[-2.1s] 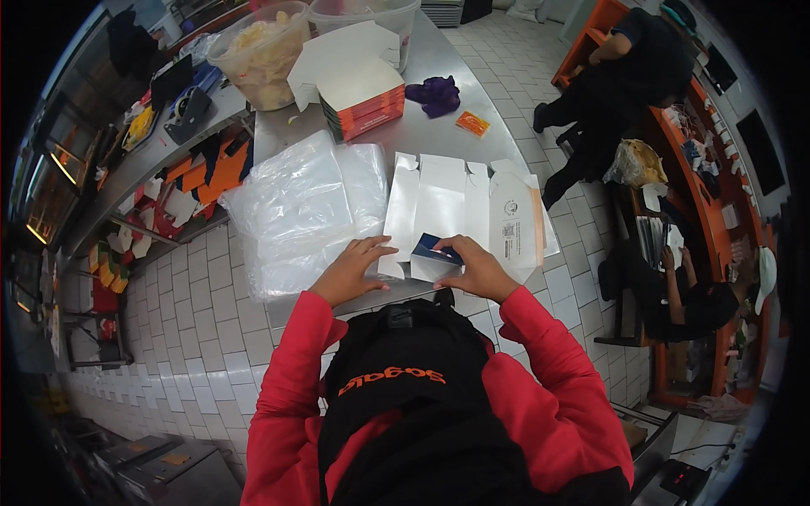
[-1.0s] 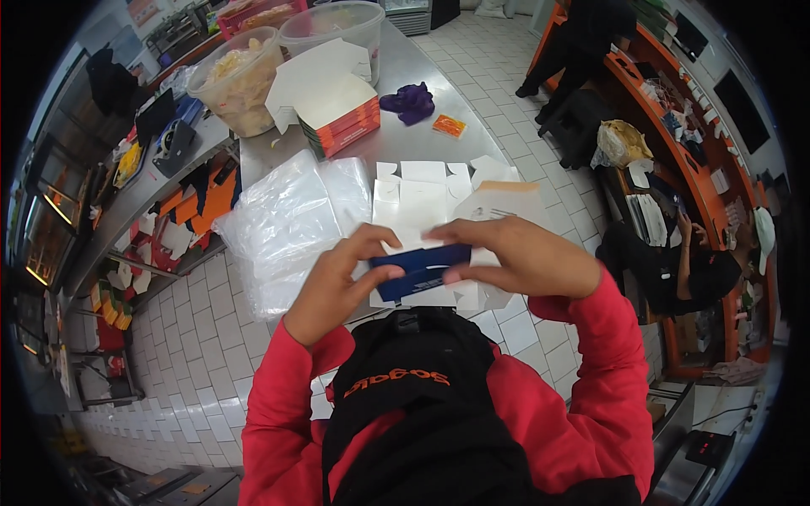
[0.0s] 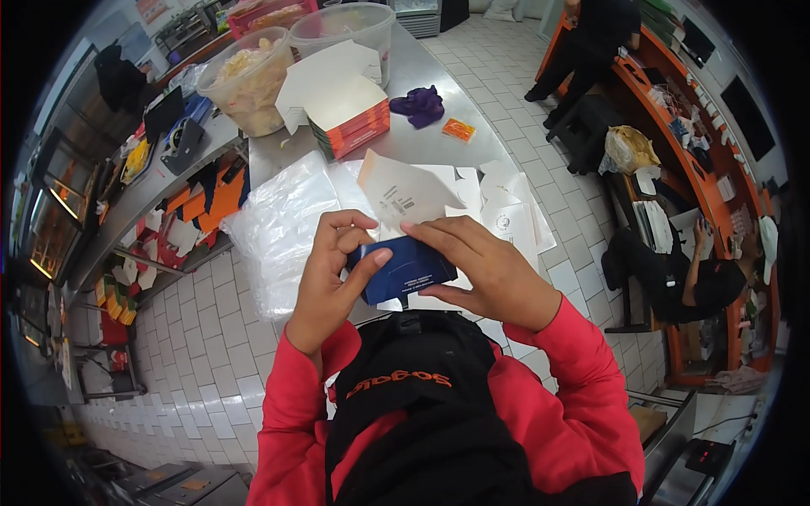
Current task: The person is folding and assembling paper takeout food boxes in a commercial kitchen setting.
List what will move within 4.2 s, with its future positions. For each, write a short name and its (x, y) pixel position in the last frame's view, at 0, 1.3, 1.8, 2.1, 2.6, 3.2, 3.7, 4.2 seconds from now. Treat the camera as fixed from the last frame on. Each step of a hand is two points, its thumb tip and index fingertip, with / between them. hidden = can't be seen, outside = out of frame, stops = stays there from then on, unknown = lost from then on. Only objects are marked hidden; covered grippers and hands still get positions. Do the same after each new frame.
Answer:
blue and white paper takeout box: (405, 247) (435, 276) (435, 280) (434, 289) (453, 278) (434, 275) (444, 261) (407, 264)
left hand: (383, 256)/(367, 222) (413, 281)/(428, 280) (423, 284)/(438, 284) (425, 299)/(435, 301) (393, 303)/(391, 283) (411, 291)/(398, 281) (433, 299)/(429, 273) (346, 248)/(351, 245)
right hand: (436, 291)/(416, 227) (451, 259)/(469, 251) (456, 268)/(469, 254) (451, 300)/(456, 281) (487, 253)/(502, 278) (463, 289)/(496, 282) (449, 278)/(480, 276) (400, 305)/(402, 277)

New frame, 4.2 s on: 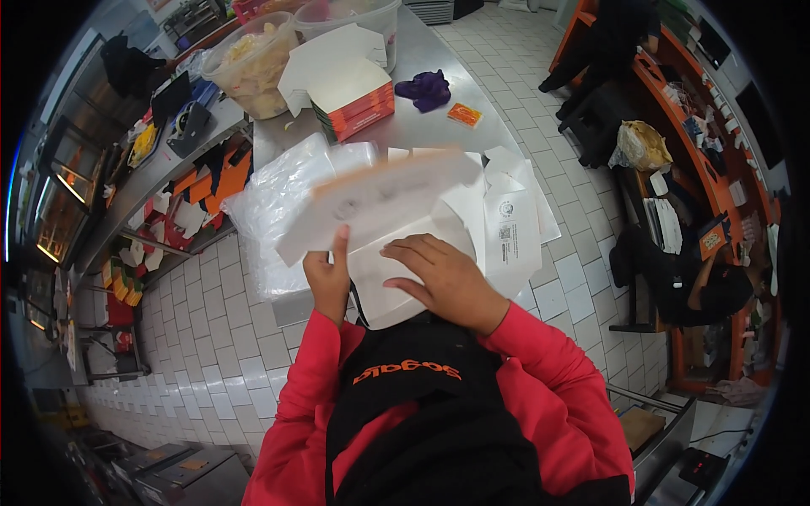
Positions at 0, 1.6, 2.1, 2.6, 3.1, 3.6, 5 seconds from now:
blue and white paper takeout box: (399, 247) (337, 142) (341, 129) stops
blue and white paper takeout box: (478, 221) (478, 221) (452, 213) (456, 248) (447, 250) (458, 227) (415, 253)
left hand: (342, 230)/(347, 228) (291, 137)/(301, 149) (402, 285)/(401, 258) (387, 270)/(373, 271) (394, 272)/(386, 257) (431, 268)/(424, 243) (371, 254)/(371, 249)
right hand: (392, 289)/(395, 260) (452, 297)/(445, 273) (475, 229)/(476, 230) (456, 259)/(458, 257) (478, 282)/(474, 263) (497, 251)/(502, 243) (456, 256)/(462, 214)

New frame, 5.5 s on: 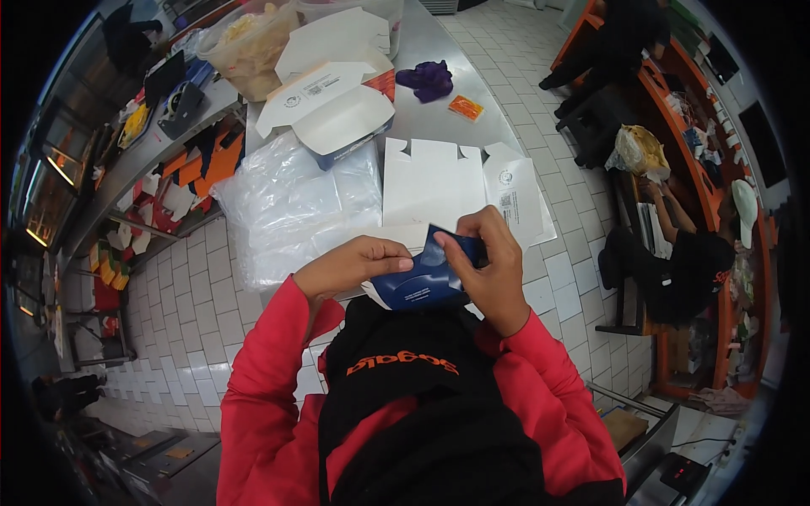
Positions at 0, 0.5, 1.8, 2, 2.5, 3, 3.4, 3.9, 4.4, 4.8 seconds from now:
blue and white paper takeout box: (418, 268) (409, 273) (421, 256) (425, 255) (365, 232) (346, 248) (350, 220) (367, 211) (349, 221) (363, 226)
purple glove: (427, 80) (427, 80) (427, 80) (427, 80) (427, 80) (420, 88) (438, 73) (429, 226) (407, 160) (402, 219)
left hand: (410, 265)/(416, 271) (412, 279)/(413, 284) (416, 300)/(417, 273) (430, 301)/(419, 231) (386, 286)/(321, 208) (389, 281)/(301, 220) (383, 253)/(349, 184) (388, 249)/(402, 185) (353, 250)/(353, 181) (370, 268)/(370, 195)
right hand: (445, 238)/(464, 232) (432, 278)/(444, 265) (433, 279)/(462, 272) (441, 253)/(465, 261) (443, 128)/(446, 120) (432, 86)/(432, 80) (465, 32)/(458, 29) (429, 208)/(411, 190) (439, 124)/(419, 116) (413, 161)/(400, 150)

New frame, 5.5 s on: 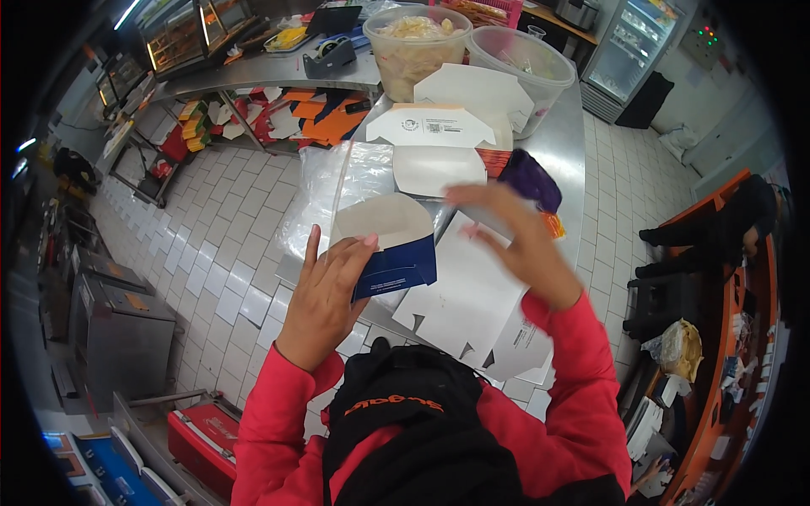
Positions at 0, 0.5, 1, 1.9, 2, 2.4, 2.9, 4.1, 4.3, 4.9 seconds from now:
blue and white paper takeout box: (435, 157) (435, 157) (435, 157) (398, 172) (402, 178) (392, 175) (401, 181) (424, 188) (424, 191) (425, 200)
blue and white paper takeout box: (383, 247) (406, 270) (462, 306) (443, 224) (448, 228) (462, 220) (462, 226) (438, 230) (430, 233) (420, 234)
left hand: (370, 292)/(373, 232) (388, 314)/(415, 262) (384, 338)/(418, 344) (356, 239)/(360, 232) (362, 244)/(361, 235) (372, 249)/(368, 236) (363, 238)/(359, 216) (347, 213)/(346, 192) (354, 178)/(356, 178) (352, 181)/(349, 190)
right hand: (470, 229)/(467, 191) (459, 291)/(449, 258) (486, 269)/(477, 244) (459, 185)/(460, 169) (462, 185)/(463, 169) (366, 214)/(379, 212) (364, 228)/(372, 229) (448, 189)/(463, 185) (447, 186)/(453, 194) (439, 193)/(444, 202)

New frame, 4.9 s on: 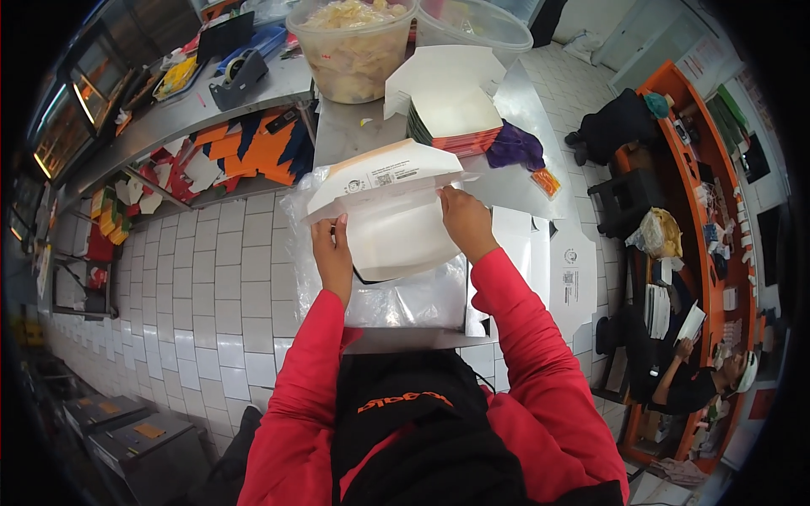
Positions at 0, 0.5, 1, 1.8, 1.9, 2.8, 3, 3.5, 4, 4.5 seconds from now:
blue and white paper takeout box: (392, 196) (413, 147) (414, 157) stops
blue and white paper takeout box: (399, 230) (413, 170) (404, 160) stops
blue and white paper takeout box: (519, 268) (519, 268) (519, 268) (505, 272) (508, 270) (533, 312) (537, 316) (541, 326) (523, 250) (506, 321)
left hand: (343, 217)/(340, 227) (396, 208)/(376, 176) (394, 232)/(377, 194) (459, 329)/(464, 323) (465, 332)/(471, 324) (533, 343)/(532, 321) (551, 346)/(549, 329) (572, 353)/(576, 322) (527, 314)/(485, 255) (531, 337)/(518, 332)
right hand: (441, 193)/(445, 199) (469, 158)/(471, 162) (506, 258)/(504, 252) (521, 325)/(516, 322) (527, 317)/(524, 315) (599, 345)/(601, 324) (595, 334)/(601, 327) (595, 350)/(605, 322) (602, 316)/(604, 268) (561, 329)/(561, 324)

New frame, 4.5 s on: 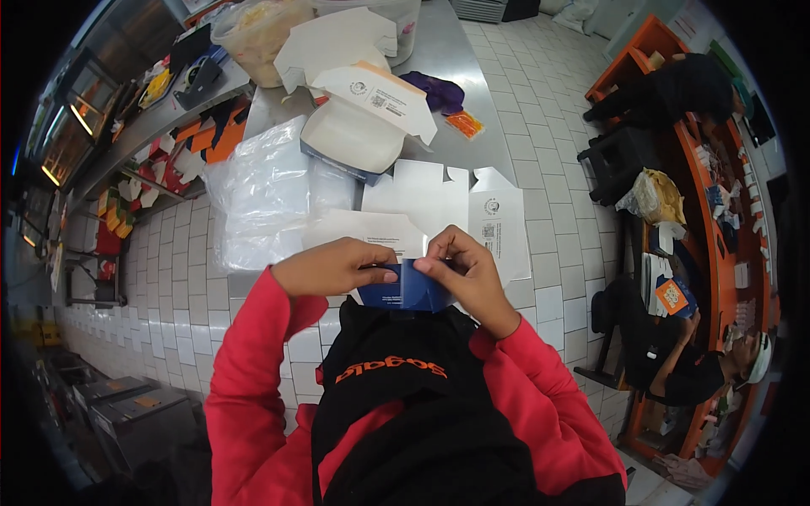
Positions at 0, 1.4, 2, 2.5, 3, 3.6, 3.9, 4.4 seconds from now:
blue and white paper takeout box: (399, 268) (386, 273) (371, 273) (363, 257) (284, 183) (261, 173) (262, 182) (167, 326)
left hand: (391, 275)/(387, 273) (383, 310)/(374, 295) (312, 257)/(322, 260) (304, 222)/(302, 208) (208, 188)/(209, 172) (183, 213)/(196, 199) (215, 239)/(205, 221) (166, 351)/(167, 351)
right hand: (420, 265)/(430, 260) (405, 297)/(434, 290) (354, 339)/(347, 314) (395, 223)/(369, 202) (341, 247)/(341, 195) (339, 232)/(325, 193) (343, 225)/(316, 199) (246, 273)/(225, 259)

